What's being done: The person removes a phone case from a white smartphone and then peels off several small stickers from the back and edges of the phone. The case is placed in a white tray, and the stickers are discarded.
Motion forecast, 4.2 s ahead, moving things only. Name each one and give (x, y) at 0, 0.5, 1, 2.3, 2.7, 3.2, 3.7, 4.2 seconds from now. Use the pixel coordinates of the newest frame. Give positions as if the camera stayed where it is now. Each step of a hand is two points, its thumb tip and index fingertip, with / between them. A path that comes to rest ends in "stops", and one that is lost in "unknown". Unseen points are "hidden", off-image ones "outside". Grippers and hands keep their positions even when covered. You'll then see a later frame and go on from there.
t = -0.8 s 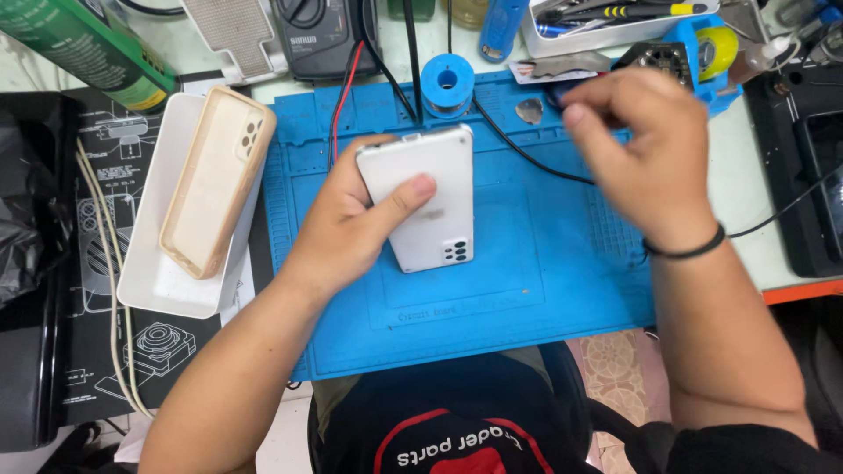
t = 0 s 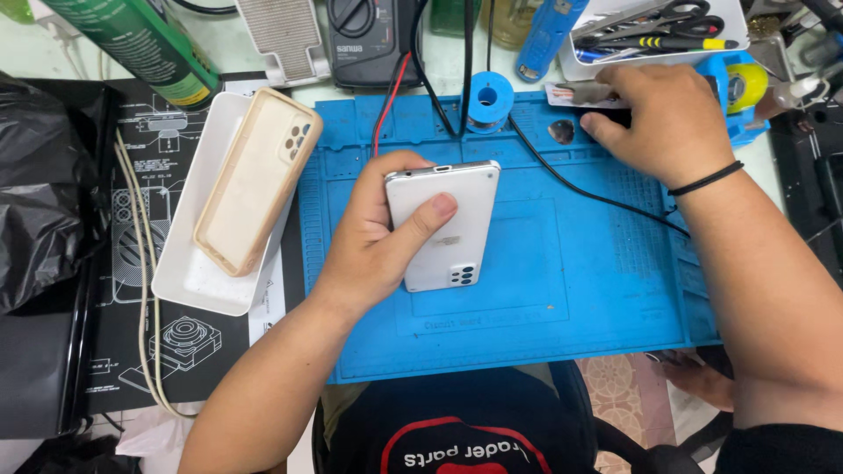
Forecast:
white smartphone: (444, 226) (433, 230) (425, 226) (427, 217) (423, 212) (423, 215) (423, 222) (440, 238)
white printed plastic card: (574, 95) (610, 83) (524, 138) (576, 235) (565, 235) (534, 242) (570, 236) (554, 278)
thin metal pry blade: (595, 91) (631, 54) (619, 51) (565, 77) stops
left hand: (446, 207)/(431, 169) (434, 209)/(417, 171) (429, 204)/(410, 171) (426, 223)/(407, 190) (432, 232)/(406, 200) (440, 238)/(432, 198) (440, 244)/(429, 209) (450, 263)/(440, 225)
right hand: (595, 119)/(606, 94) (652, 105)/(644, 96) (657, 73)/(651, 58) (504, 224)/(536, 208) (484, 221)/(511, 201) (480, 219)/(504, 202) (480, 222)/(505, 204) (493, 262)/(511, 230)

